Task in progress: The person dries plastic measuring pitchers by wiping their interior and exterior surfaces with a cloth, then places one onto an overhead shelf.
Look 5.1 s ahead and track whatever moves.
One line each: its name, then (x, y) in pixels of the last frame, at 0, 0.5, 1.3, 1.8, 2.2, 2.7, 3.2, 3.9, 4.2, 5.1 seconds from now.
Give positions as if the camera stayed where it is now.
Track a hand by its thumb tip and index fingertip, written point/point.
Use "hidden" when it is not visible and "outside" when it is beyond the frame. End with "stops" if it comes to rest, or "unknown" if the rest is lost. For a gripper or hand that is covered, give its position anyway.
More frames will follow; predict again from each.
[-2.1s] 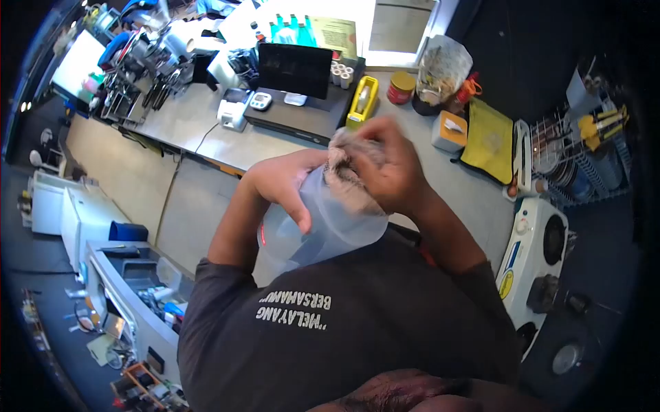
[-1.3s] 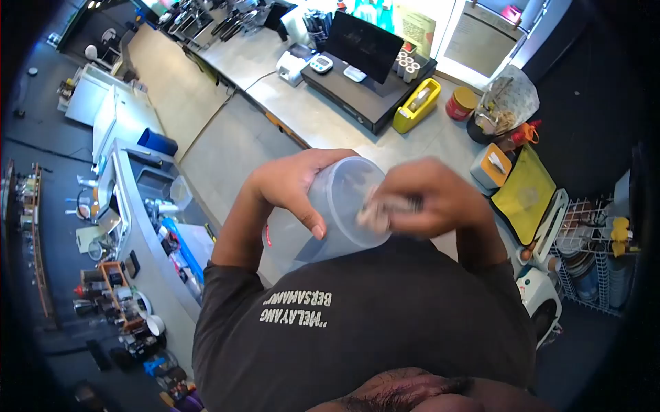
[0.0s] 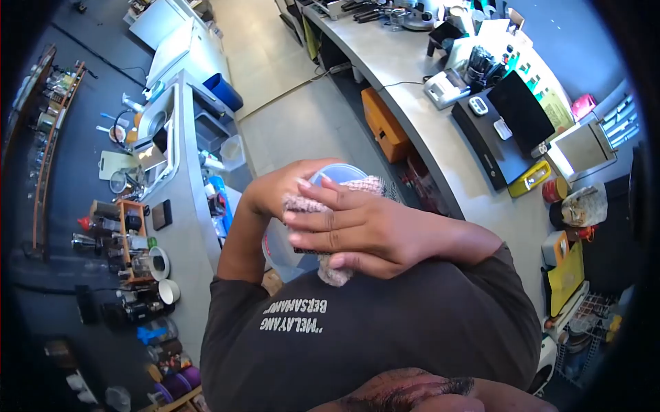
clear plastic measuring pitcher: (304, 232) (300, 165) (309, 62) (244, 45) (226, 46) (253, 26) (302, 6) outside outside (261, 4)
pink drying cloth: (332, 221) (320, 123) (299, 26) (260, 25) (245, 26) (284, 16) (351, 20) (387, 19) outside outside
left hand: (310, 237)/(352, 179) (299, 169)/(333, 118) (311, 58)/(323, 46) (240, 42)/(264, 31) (226, 43)/(249, 27) (245, 25)/(273, 19) (293, 3)/(320, 4) outside outside (256, 2)/outside
right hand: (340, 252)/(295, 231) (333, 187)/(295, 102) (308, 36)/(288, 38) (263, 30)/(257, 36) (255, 32)/(237, 26) (283, 21)/(283, 16) (355, 11)/(354, 16) (396, 13)/(399, 16) outside outside

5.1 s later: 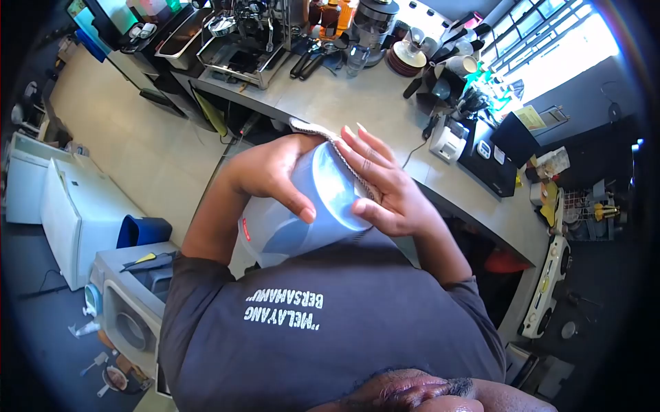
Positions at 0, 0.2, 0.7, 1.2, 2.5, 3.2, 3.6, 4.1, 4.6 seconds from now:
clear plastic measuring pitcher: (304, 211) (362, 241) (432, 298) (440, 314) (161, 235) (250, 127) (356, 98) (417, 83) (352, 54)
pink drying cloth: (345, 160) (390, 179) (474, 284) (478, 294) (123, 212) (267, 112) (391, 94) (436, 105) (359, 66)
left hand: (309, 223)/(348, 156) (366, 255)/(399, 197) (445, 288)/(471, 265) (464, 298)/(490, 269) (171, 259)/(161, 203) (254, 172)/(261, 79) (375, 116)/(380, 82) (413, 130)/(440, 80) (364, 62)/(372, 54)
right hand: (349, 204)/(339, 149) (410, 227)/(395, 197) (480, 302)/(492, 267) (470, 317)/(495, 266) (130, 219)/(116, 179) (275, 136)/(255, 79) (368, 124)/(364, 54) (439, 75)/(428, 56) (380, 77)/(396, 43)

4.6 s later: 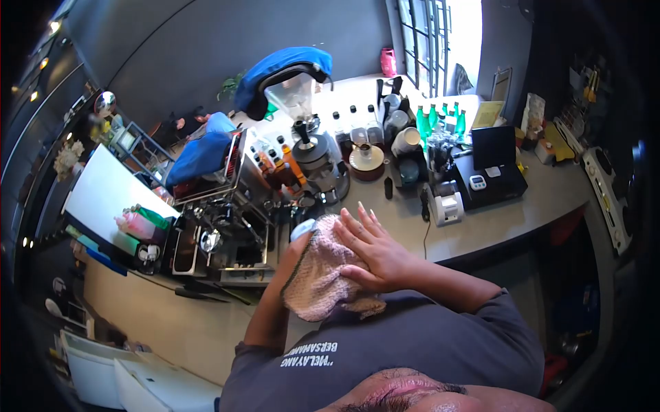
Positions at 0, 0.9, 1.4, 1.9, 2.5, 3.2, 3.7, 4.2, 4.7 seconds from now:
clear plastic measuring pitcher: (315, 247) (240, 350) outside outside outside (291, 380) (227, 353) (198, 327) (258, 278)
pink drying cloth: (323, 270) (258, 372) outside outside outside (325, 394) (232, 382) (214, 331) (321, 269)
left hand: (326, 250)/(330, 232) (229, 375)/(241, 311) outside/(391, 385) outside/(490, 383) outside/(421, 382) (274, 388)/(299, 362) (187, 357)/(222, 316) (171, 311)/(207, 295) (204, 257)/(234, 245)
right hand: (342, 268)/(336, 223) (264, 368)/(271, 333) outside/(405, 402) outside outside (319, 383)/(321, 358) (221, 377)/(227, 340) (213, 356)/(205, 306) (324, 273)/(322, 241)

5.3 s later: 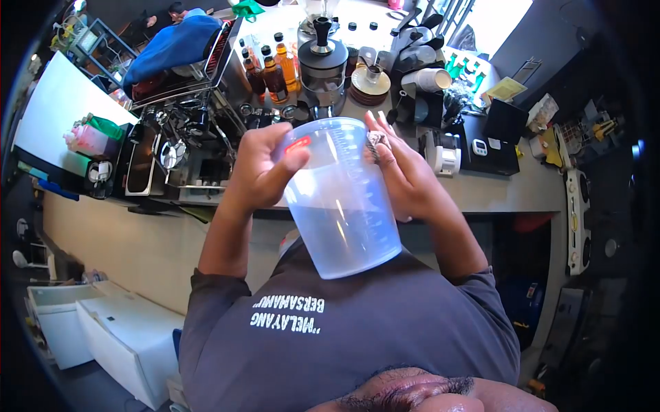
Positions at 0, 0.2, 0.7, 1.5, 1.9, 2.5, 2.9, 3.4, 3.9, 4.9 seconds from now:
clear plastic measuring pitcher: (340, 198) (329, 211) (234, 267) (337, 368) outside (451, 389) (504, 366) (551, 333) (576, 312) (547, 293)
pink drying cloth: (377, 149) (382, 176) (280, 269) (323, 348) (424, 399) (464, 393) (524, 358) (563, 345) (579, 319) (535, 313)
left hand: (305, 154)/(289, 160) (302, 144)/(292, 161) (209, 254)/(227, 189) (290, 330)/(319, 317) outside/(411, 401) (479, 369)/(473, 375) (526, 338)/(516, 339) (562, 318)/(557, 326) (572, 315)/(571, 316) (536, 313)/(536, 305)
right hand: (377, 147)/(368, 124) (342, 221)/(318, 172) (274, 253)/(278, 209) (271, 374)/(277, 350) (418, 402)/(449, 393) (442, 398)/(458, 392) (516, 356)/(527, 349) (556, 337)/(563, 335) (570, 321)/(580, 316) (540, 309)/(545, 305)

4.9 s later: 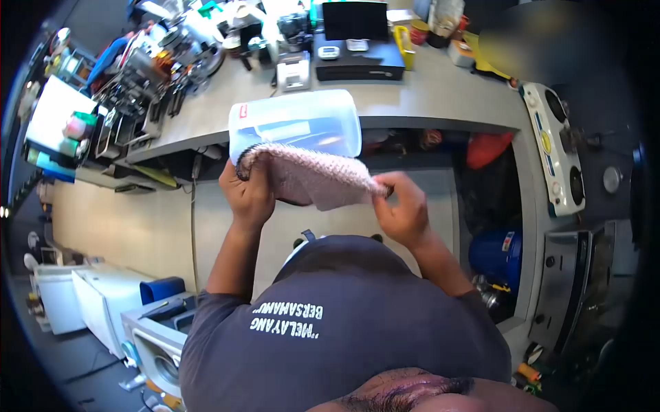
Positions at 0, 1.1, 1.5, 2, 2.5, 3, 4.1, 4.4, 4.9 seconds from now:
clear plastic measuring pitcher: (295, 126) (190, 202) (202, 141) (206, 123) (145, 122) (125, 177) (177, 125) (179, 113) (168, 131)
pink drying cloth: (309, 175) (145, 184) (174, 100) (183, 76) (159, 86) (124, 157) (222, 99) (221, 95) (217, 125)
left hand: (261, 154)/(264, 142) (151, 182)/(170, 182) (168, 136)/(185, 135) (169, 137)/(187, 126) (129, 142)/(133, 125) (119, 161)/(127, 158) (122, 117)/(156, 82) (146, 85)/(175, 85) (139, 159)/(171, 105)
right hand: (376, 194)/(377, 182) (159, 193)/(138, 182) (180, 101)/(165, 89) (191, 82)/(179, 74) (155, 108)/(154, 77) (135, 184)/(111, 149) (223, 96)/(227, 74) (231, 81)/(227, 74) (211, 111)/(219, 116)

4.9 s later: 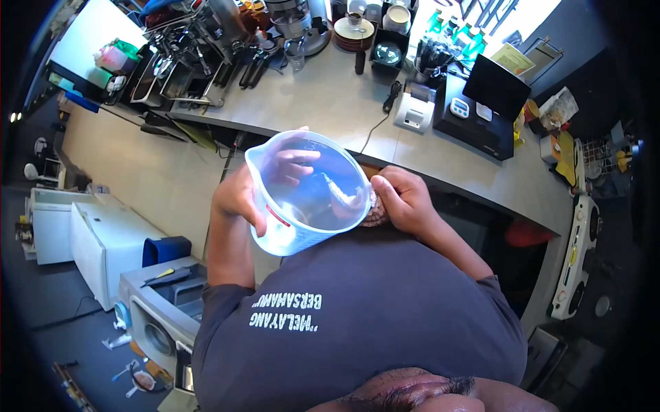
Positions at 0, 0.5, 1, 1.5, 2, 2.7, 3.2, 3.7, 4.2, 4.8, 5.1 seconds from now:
clear plastic measuring pitcher: (304, 194) (201, 208) (205, 216) (260, 295) (358, 375) (362, 387) (343, 289) (249, 236) (260, 226) (345, 222) (379, 223)
pink drying cloth: (374, 206) (265, 222) (320, 307) (316, 296) (400, 340) (411, 347) (378, 319) (299, 239) (289, 252) (378, 263) (425, 249)
left hand: (255, 239)/(301, 132) (163, 233)/(205, 150) (157, 225)/(234, 159) (201, 309)/(296, 245) (302, 382)/(392, 349) (325, 398)/(391, 360) (274, 278)/(338, 255) (227, 170)/(261, 202) (257, 158)/(279, 195) (323, 168)/(372, 175) (363, 154)/(383, 183)
right hand: (372, 183)/(375, 189) (280, 217)/(276, 208) (364, 304)/(360, 291) (329, 306)/(338, 306) (393, 352)/(398, 342) (406, 360)/(412, 352) (383, 318)/(381, 308) (306, 243)/(302, 232) (305, 255)/(302, 241) (390, 259)/(394, 252) (439, 240)/(442, 222)

